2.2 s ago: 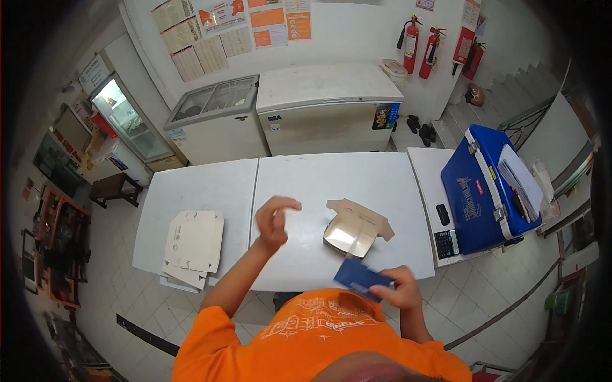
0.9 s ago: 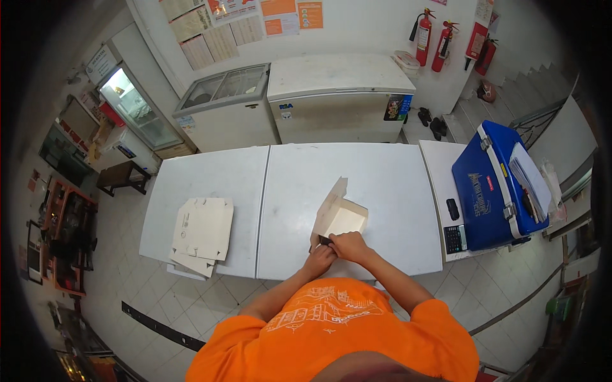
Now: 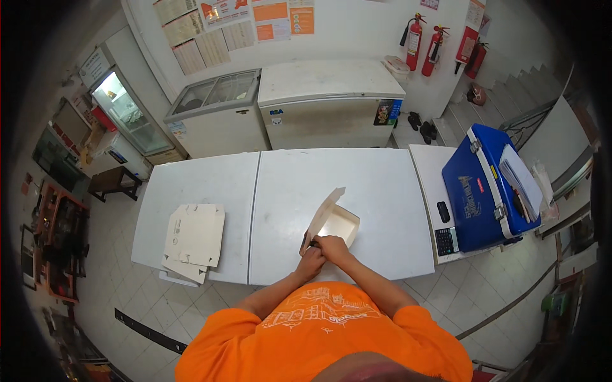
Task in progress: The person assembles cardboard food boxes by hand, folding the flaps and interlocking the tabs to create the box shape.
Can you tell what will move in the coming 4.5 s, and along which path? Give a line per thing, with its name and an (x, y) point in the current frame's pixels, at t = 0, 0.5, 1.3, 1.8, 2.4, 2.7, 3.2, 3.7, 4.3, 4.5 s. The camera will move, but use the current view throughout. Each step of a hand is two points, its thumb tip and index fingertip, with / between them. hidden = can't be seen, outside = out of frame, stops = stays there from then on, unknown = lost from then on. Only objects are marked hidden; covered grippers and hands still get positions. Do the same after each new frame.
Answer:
blue and orange cardboard food box: (332, 223) (326, 231) (355, 217) stops
blue and orange cardboard food box: (196, 235) (196, 235) (196, 235) (188, 234) (189, 231) (166, 213) (165, 206) (292, 235) (299, 225) (296, 225)
left hand: (323, 257)/(329, 253) (327, 264)/(332, 259) (232, 234)/(218, 227) (209, 234)/(205, 236) (195, 230)/(199, 233) (170, 225)/(168, 226) (163, 222)/(159, 219) (284, 231)/(283, 223) (308, 245)/(293, 221) (307, 245)/(286, 221)
right hand: (317, 242)/(317, 239) (330, 226)/(333, 216) (374, 223)/(377, 222) (393, 243)/(392, 238) (382, 236)/(380, 231) (389, 237)/(387, 231) (392, 233)/(390, 227) (313, 264)/(307, 234) (331, 253)/(318, 231) (319, 264)/(314, 233)

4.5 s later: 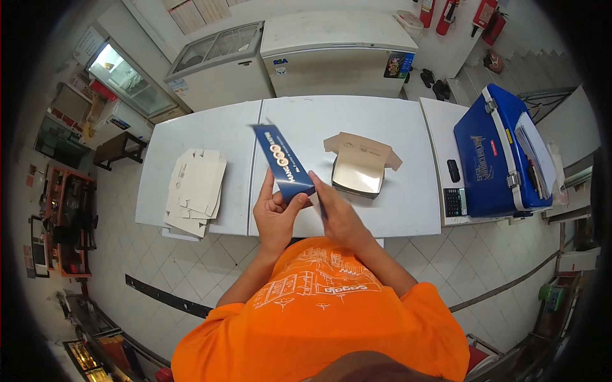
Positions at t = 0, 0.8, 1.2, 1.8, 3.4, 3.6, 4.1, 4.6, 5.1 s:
blue and orange cardboard food box: (286, 164) (329, 233) (321, 265) (330, 265) (290, 193) (300, 196) (293, 197) (299, 206) (315, 217)
left hand: (304, 190)/(282, 165) (306, 246)/(305, 236) (315, 260)/(323, 265) (321, 264)/(329, 266) (300, 209)/(307, 211) (297, 195)/(312, 197) (315, 212)/(325, 211) (334, 240)/(345, 229) (289, 185)/(296, 188)
right hand: (317, 213)/(311, 178) (337, 227)/(340, 222) (341, 248)/(343, 241) (333, 254)/(336, 241) (330, 217)/(324, 195) (327, 221)/(318, 200) (327, 216)/(331, 206) (347, 212)/(344, 167) (341, 220)/(328, 214)

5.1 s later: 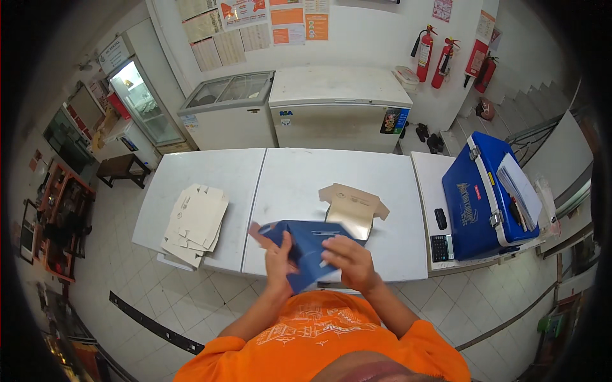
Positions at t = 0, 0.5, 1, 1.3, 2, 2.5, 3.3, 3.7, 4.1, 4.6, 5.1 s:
blue and orange cardboard food box: (306, 250) (291, 244) (285, 236) (285, 227) (279, 236) (312, 285) (313, 285) (315, 277) (313, 252) (331, 207) (377, 250)
left hand: (285, 227)/(291, 230) (295, 241)/(301, 237) (290, 236)/(302, 229) (285, 230)/(297, 223) (285, 234)/(295, 235) (312, 285)/(320, 278) (311, 288)/(319, 281) (317, 273)/(314, 252) (317, 259)/(302, 227) (302, 239)/(291, 196) (349, 274)/(359, 224)
right hand: (329, 260)/(318, 252) (321, 255)/(315, 235) (313, 242)/(312, 226) (308, 244)/(306, 230) (302, 249)/(300, 235) (316, 257)/(310, 252) (317, 273)/(314, 264) (319, 273)/(314, 268) (314, 281)/(315, 250) (363, 238)/(369, 213) (359, 256)/(363, 247)

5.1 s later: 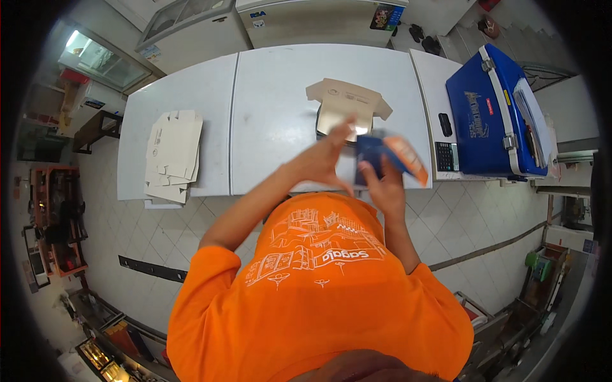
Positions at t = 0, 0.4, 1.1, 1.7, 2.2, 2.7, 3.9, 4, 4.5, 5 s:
blue and orange cardboard food box: (384, 159) (373, 136) (328, 116) (329, 125) stops
blue and orange cardboard food box: hidden hidden hidden (176, 143) (170, 146) (125, 140) (222, 178) (213, 177) (225, 186) (273, 195)
left hand: (350, 185)/(359, 126) (319, 139)/(321, 138) (318, 155)/(323, 150) (320, 158)/(326, 153) (202, 132)/(188, 130) (120, 143)/(120, 149) (217, 178)/(228, 168) (221, 184)/(234, 172) (231, 199)/(240, 179) (284, 221)/(288, 220)
right hand: (360, 164)/(364, 153) (346, 160)/(351, 149) (315, 140)/(313, 132) (313, 152)/(318, 142) (360, 139)/(360, 131) (347, 141)/(346, 133) (273, 194)/(245, 178) (266, 192)/(243, 179) (253, 198)/(239, 178) (277, 201)/(269, 197)

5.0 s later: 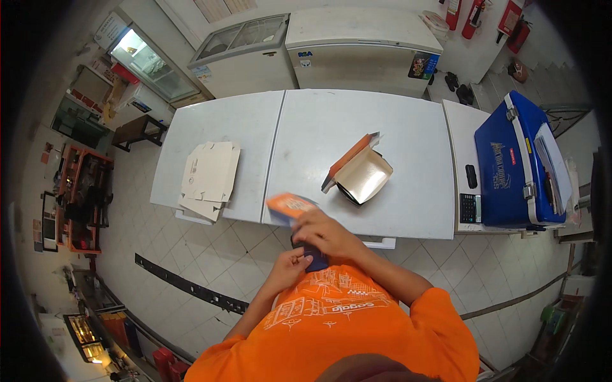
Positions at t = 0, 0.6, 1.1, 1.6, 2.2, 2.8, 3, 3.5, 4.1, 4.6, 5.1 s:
blue and orange cardboard food box: (302, 229) (311, 224) (308, 198) (308, 216) (316, 241) (320, 250) (325, 237) (326, 212) (363, 199) (408, 175) (356, 172)
left hand: (308, 255)/(312, 255) (315, 253)/(320, 238) (306, 233)/(293, 200) (299, 231)/(300, 230) (328, 258)/(333, 255) (331, 251)/(337, 255) (328, 226)/(338, 225) (334, 198)/(342, 198) (374, 225)/(372, 225) (359, 208)/(365, 201) (344, 205)/(348, 197)
right hand: (305, 235)/(298, 231) (314, 237)/(309, 230) (331, 231)/(337, 202) (356, 237)/(359, 210) (342, 256)/(342, 251) (338, 250)/(332, 242) (340, 238)/(337, 223) (356, 225)/(355, 203) (378, 230)/(392, 215) (394, 203)/(401, 198) (343, 202)/(351, 200)

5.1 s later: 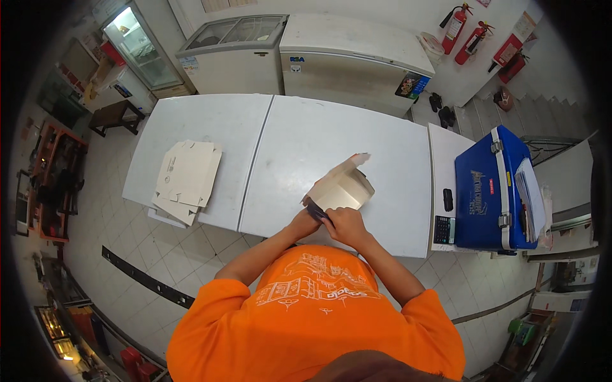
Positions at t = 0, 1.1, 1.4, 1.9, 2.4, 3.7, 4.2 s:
left hand: (321, 218)/(326, 211) (318, 217)/(325, 215) (319, 216)/(328, 212) (326, 218)/(328, 213) (327, 220)/(330, 215) (257, 207)/(254, 199) (215, 180)/(207, 174)
right hand: (323, 217)/(331, 215) (327, 208)/(332, 205) (316, 200)/(320, 193) (314, 192)/(317, 189) (316, 193)/(317, 191) (338, 221)/(344, 205) (309, 223)/(308, 216)

